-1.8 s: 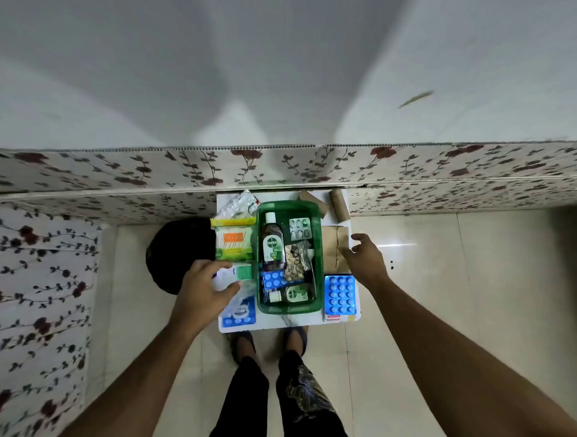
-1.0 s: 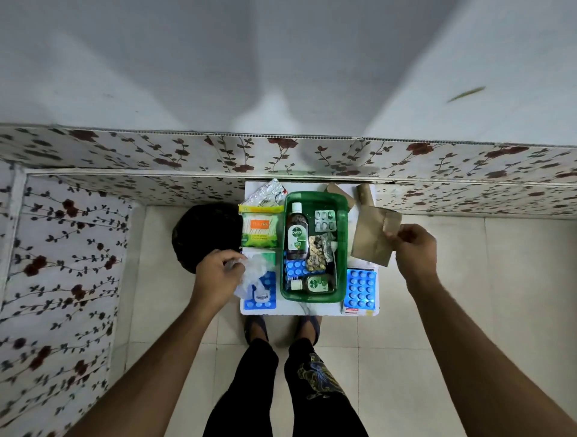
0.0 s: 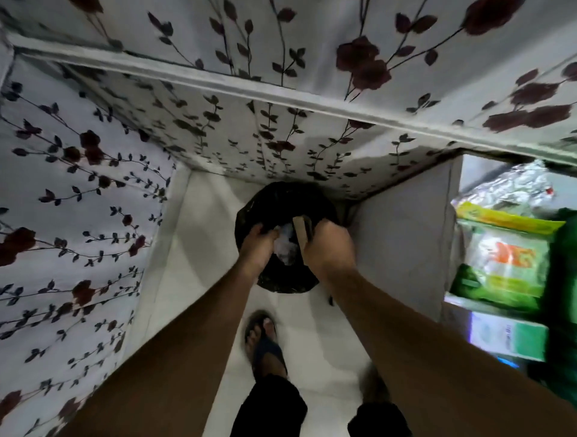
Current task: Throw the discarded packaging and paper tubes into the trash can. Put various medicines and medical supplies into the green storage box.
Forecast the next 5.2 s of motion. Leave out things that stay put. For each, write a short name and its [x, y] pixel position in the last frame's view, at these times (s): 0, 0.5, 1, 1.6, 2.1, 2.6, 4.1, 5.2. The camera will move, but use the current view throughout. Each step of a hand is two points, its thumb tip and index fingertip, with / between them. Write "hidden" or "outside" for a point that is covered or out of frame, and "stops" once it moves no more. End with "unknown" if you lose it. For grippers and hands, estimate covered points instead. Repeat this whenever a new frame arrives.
white and green medicine box: [508, 336] [508, 336] [508, 336] [514, 341] outside outside stops
small medical tape roll: [502, 419] [502, 419] [502, 419] [502, 419] hidden hidden [466, 397] outside
left hand: [278, 228]/[271, 224] [273, 249]/[281, 248] [556, 392]/[545, 342] [489, 369]/[487, 320] outside outside outside/[505, 384] outside
right hand: [312, 237]/[316, 239] [343, 247]/[344, 236] outside outside outside outside outside outside

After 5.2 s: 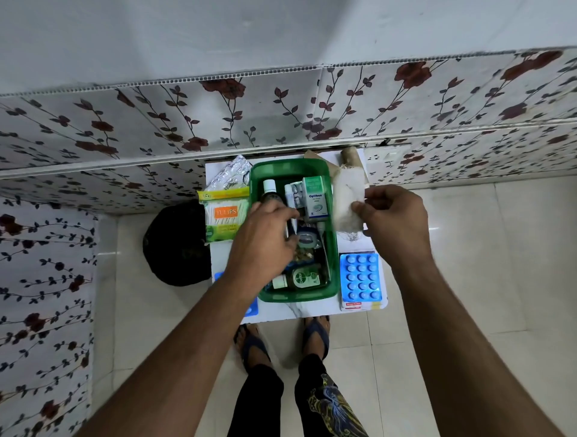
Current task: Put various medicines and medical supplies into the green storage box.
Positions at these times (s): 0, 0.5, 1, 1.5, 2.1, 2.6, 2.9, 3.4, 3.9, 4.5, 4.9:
white gauze roll: [348, 199] [268, 201] stops
blue pill blister pack: [248, 305] [248, 305] [248, 305] [232, 297] [288, 257] [291, 270] [262, 264] stops
blue pill blister pack: [361, 277] [361, 277] [361, 277] [360, 276] [384, 249] [328, 246] [303, 256] [313, 266] stops
yellow-green cotton swab packet: [225, 214] [225, 214] [225, 214] [225, 214] [225, 214] [225, 214] [225, 214] [225, 214] [236, 215] [217, 229] [306, 248]
brown bandage roll: [351, 158] [351, 158] [351, 158] [351, 158] [351, 158] [351, 158] [351, 158] [351, 158] [350, 161] [359, 171] [351, 197]
left hand: [299, 235]/[297, 210] [211, 231]/[213, 220] [229, 281]/[217, 264] [232, 293]/[220, 281] [282, 243]/[291, 228] [270, 247]/[279, 238] [227, 237]/[234, 225] [215, 237]/[222, 224] [236, 250]/[231, 193] [217, 261]/[208, 212] [302, 285]/[294, 227]
right hand: [355, 201]/[361, 194] [277, 204]/[279, 208] [370, 252]/[385, 243] [366, 274]/[383, 262] [394, 245]/[402, 223] [346, 234]/[350, 221] [317, 245]/[311, 222] [314, 250]/[320, 232] [351, 171]/[363, 171] [359, 161]/[358, 183] [349, 199]/[353, 201]

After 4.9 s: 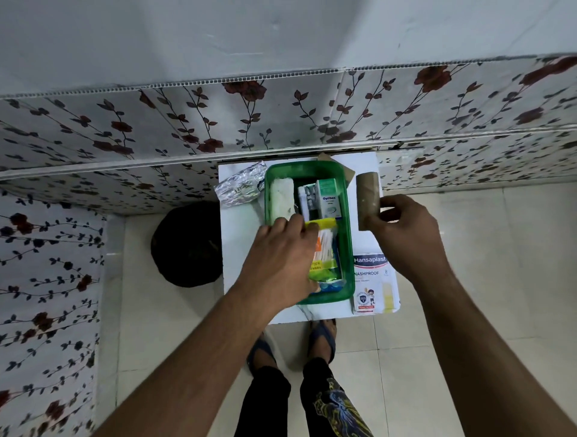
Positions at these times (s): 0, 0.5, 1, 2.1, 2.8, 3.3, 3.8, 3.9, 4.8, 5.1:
yellow-green cotton swab packet: [322, 250] [309, 265] stops
brown bandage roll: [368, 200] [314, 192] [310, 197] [310, 197] [310, 197] [310, 197] [310, 197] [310, 197] [310, 197] hidden
tan bandage roll: [337, 167] [337, 167] [337, 167] [358, 176] [343, 194] [328, 192] [328, 198] stops
silver foil pill strip: [241, 185] [241, 185] [241, 185] [229, 191] [293, 197] [291, 204] [296, 201] [310, 198] [371, 204] [371, 204]
Hansaplast plaster packet: [374, 284] [374, 284] [374, 284] [374, 284] [374, 284] [374, 284] [374, 284] [374, 284] [418, 259] [350, 226]
left hand: [319, 288]/[311, 230] [294, 255]/[295, 233] [243, 212]/[240, 192] [240, 213]/[222, 204] [303, 202]/[264, 183] [286, 228]/[278, 187] [287, 211]/[281, 187] [301, 208]/[299, 192] [401, 245]/[402, 203] [336, 224]/[343, 181]
right hand: [368, 202]/[371, 205] [314, 181]/[327, 211] [350, 160]/[349, 161] [363, 187]/[359, 190] [341, 204]/[350, 201] [321, 198]/[339, 198] [363, 193]/[368, 194] [394, 216]/[394, 217] [428, 262]/[431, 257] [403, 248]/[407, 241]

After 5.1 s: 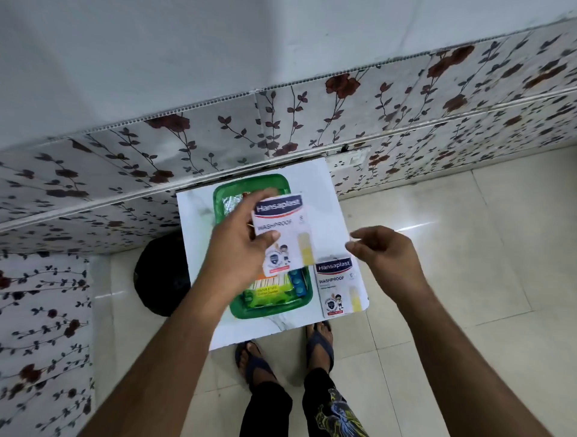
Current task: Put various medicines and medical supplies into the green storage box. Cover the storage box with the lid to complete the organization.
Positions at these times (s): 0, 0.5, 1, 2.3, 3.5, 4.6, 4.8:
Hansaplast plaster packet: [283, 233] [244, 221] [243, 222] [248, 218] hidden hidden hidden
Hansaplast plaster packet: [338, 287] [337, 286] [345, 262] [260, 275] hidden hidden hidden
green lid with yellow label: hidden hidden hidden hidden [235, 245] [257, 246] [257, 245]
green storage box: [262, 247] [262, 247] [262, 247] [262, 244] [281, 241] [255, 247] [255, 247]
left hand: [275, 233]/[273, 192] [237, 225]/[224, 189] [234, 228]/[218, 194] [220, 261]/[229, 251] [273, 248]/[252, 245] [218, 181]/[220, 178] [219, 174]/[232, 180]
right hand: [349, 245]/[353, 238] [343, 279]/[354, 265] [362, 250]/[362, 244] [299, 244]/[303, 254] [294, 250]/[292, 248] [286, 179]/[281, 180] [282, 172]/[270, 185]

